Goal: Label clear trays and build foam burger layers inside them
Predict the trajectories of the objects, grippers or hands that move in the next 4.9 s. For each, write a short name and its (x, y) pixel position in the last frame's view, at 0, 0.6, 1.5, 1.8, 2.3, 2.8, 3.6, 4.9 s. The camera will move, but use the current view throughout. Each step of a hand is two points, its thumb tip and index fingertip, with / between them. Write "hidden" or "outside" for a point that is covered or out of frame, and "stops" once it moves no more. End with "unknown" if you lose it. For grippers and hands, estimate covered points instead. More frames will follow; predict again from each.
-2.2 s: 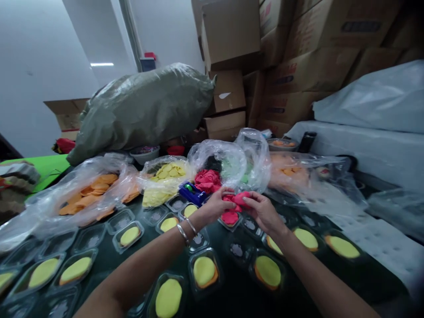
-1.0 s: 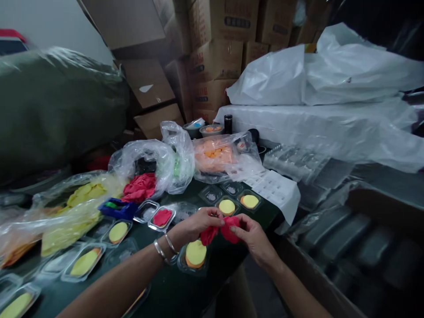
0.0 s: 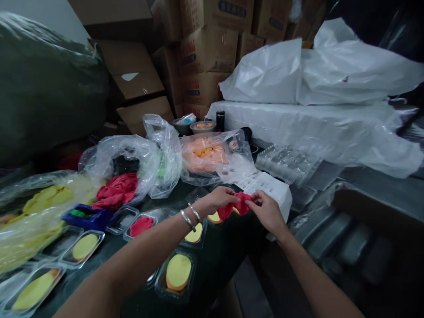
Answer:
red foam slice: hidden hidden (212, 217) (212, 219) (213, 226) (228, 218) (219, 215) (213, 217)
red foam slice: (225, 210) (225, 205) hidden hidden hidden (184, 233) hidden (174, 244)
left hand: (240, 203)/(236, 203) (236, 194)/(234, 195) (202, 212)/(202, 209) (206, 220)/(204, 214) (201, 225)/(201, 216) (200, 219)/(202, 213) (207, 221)/(208, 226) (185, 236)/(188, 231)
right hand: (244, 201)/(248, 204) (245, 208)/(241, 209) (218, 215)/(219, 213) (218, 217)/(216, 214) (225, 218)/(218, 214) (227, 214)/(232, 207) (226, 217)/(224, 218) (186, 237)/(191, 233)

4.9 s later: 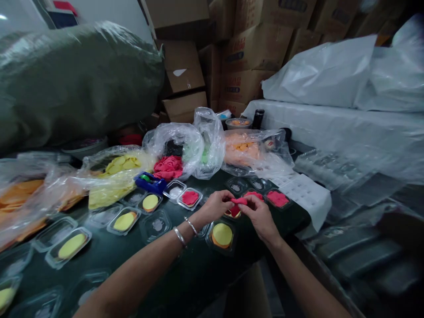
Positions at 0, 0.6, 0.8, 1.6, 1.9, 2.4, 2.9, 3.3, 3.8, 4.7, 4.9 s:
red foam slice: (238, 203) (239, 201) (235, 200) (230, 210) stops
red foam slice: hidden hidden hidden hidden hidden hidden hidden hidden (207, 216) (227, 232) (217, 248)
red foam slice: hidden hidden hidden hidden hidden (165, 174) (180, 193) (181, 200) (186, 214) (189, 213) (191, 217)
left hand: (234, 206)/(236, 203) (241, 197)/(237, 197) (234, 196)/(231, 197) (222, 200)/(228, 202) (170, 175)/(168, 172) (164, 171)/(164, 171) (174, 194)/(174, 181) (182, 200)/(184, 192) (188, 213)/(190, 205) (191, 213)/(193, 205) (193, 218)/(194, 210)
right hand: (238, 205)/(240, 204) (239, 198)/(245, 200) (238, 197)/(241, 196) (240, 209)/(237, 207) (215, 196)/(215, 199) (171, 175)/(172, 173) (184, 184)/(188, 182) (183, 188)/(190, 186) (225, 204)/(228, 200) (219, 221)/(218, 221) (220, 225)/(217, 219)

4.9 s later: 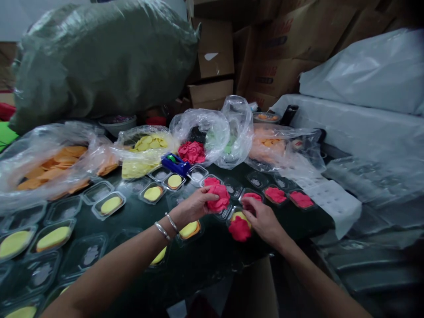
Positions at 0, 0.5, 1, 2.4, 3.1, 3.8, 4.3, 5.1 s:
red foam slice: (239, 230) (238, 231) (243, 220) (232, 233) stops
red foam slice: hidden hidden hidden (201, 195) (198, 222) (189, 219) stops
red foam slice: hidden hidden hidden hidden hidden hidden (165, 227) (163, 250)
red foam slice: (218, 198) (215, 202) (214, 203) (172, 199) (150, 211) (149, 223) hidden hidden
left hand: (221, 198)/(221, 192) (218, 203)/(219, 196) (218, 205)/(219, 197) (175, 201)/(173, 196) (152, 211)/(151, 206) (145, 224)/(147, 217) (144, 237)/(146, 232) (137, 255)/(136, 260)
right hand: (244, 210)/(241, 204) (240, 220)/(240, 223) (245, 211)/(244, 212) (198, 194)/(201, 190) (200, 217)/(195, 213) (196, 231)/(189, 237) (147, 240)/(153, 231) (156, 260)/(156, 265)

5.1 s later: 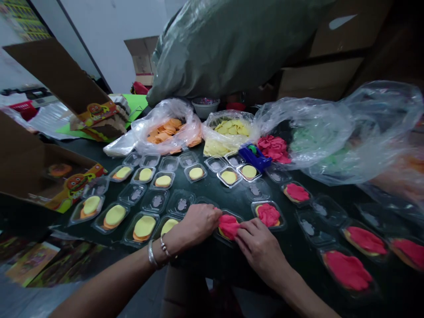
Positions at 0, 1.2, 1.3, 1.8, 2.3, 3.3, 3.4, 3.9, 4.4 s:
red foam slice: hidden (231, 206) (234, 200) (249, 168) stops
left hand: (220, 221)/(217, 224) (233, 200)/(234, 198) (235, 190)/(233, 194) (246, 161)/(249, 160) (244, 159)/(247, 160) (269, 141)/(271, 139) (280, 144)/(280, 132) (273, 136)/(278, 136) (283, 147)/(278, 142)
right hand: (237, 235)/(234, 238) (239, 205)/(238, 200) (243, 199)/(243, 194) (258, 171)/(254, 169) (254, 176)/(252, 179) (265, 172)/(262, 170) (278, 175)/(274, 174) (296, 180)/(293, 181) (288, 152)/(287, 149)

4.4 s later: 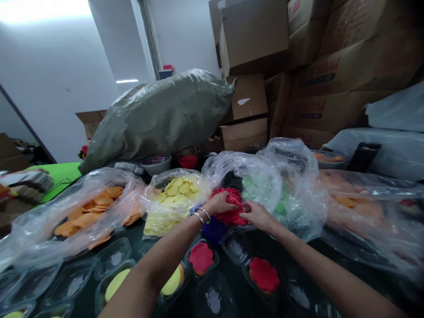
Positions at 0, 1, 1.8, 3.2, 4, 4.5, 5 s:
red foam slice: hidden (191, 227) (164, 251) (156, 284) (171, 283) (169, 275) (165, 281)
left hand: (236, 208)/(231, 201) (194, 233)/(195, 225) (167, 243)/(163, 246) (164, 271)/(164, 263) (161, 290)/(162, 292) (159, 278)/(165, 282) (236, 217)/(239, 213)
right hand: (242, 215)/(240, 210) (234, 216)/(237, 210) (173, 254)/(183, 240) (167, 273)/(177, 273) (179, 285)/(179, 288) (177, 291)/(175, 291) (245, 217)/(243, 213)

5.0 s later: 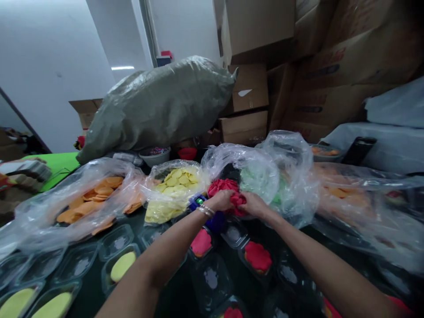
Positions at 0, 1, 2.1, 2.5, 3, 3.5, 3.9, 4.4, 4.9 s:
red foam slice: (168, 259) (164, 267) stops
red foam slice: hidden (122, 262) (129, 260) (122, 269) (126, 272) stops
red foam slice: hidden hidden (140, 263) (132, 280) (132, 286) (113, 265) (89, 278) (61, 298) outside
red foam slice: hidden hidden hidden hidden hidden hidden hidden (66, 306) (82, 290)
left hand: (233, 204)/(236, 200) (116, 263)/(120, 263) (114, 259)/(117, 256) (106, 270)/(112, 266) (113, 277)/(119, 275) (117, 275)/(123, 274) (91, 291)/(106, 265) (51, 309)/(73, 277) (15, 311)/(15, 305)
right hand: (241, 204)/(239, 200) (159, 242)/(168, 242) (127, 273)/(130, 259) (124, 287)/(124, 273) (128, 291)/(128, 285) (112, 270)/(118, 251) (69, 301)/(99, 277) (58, 302)/(76, 275) (68, 280)/(90, 270)

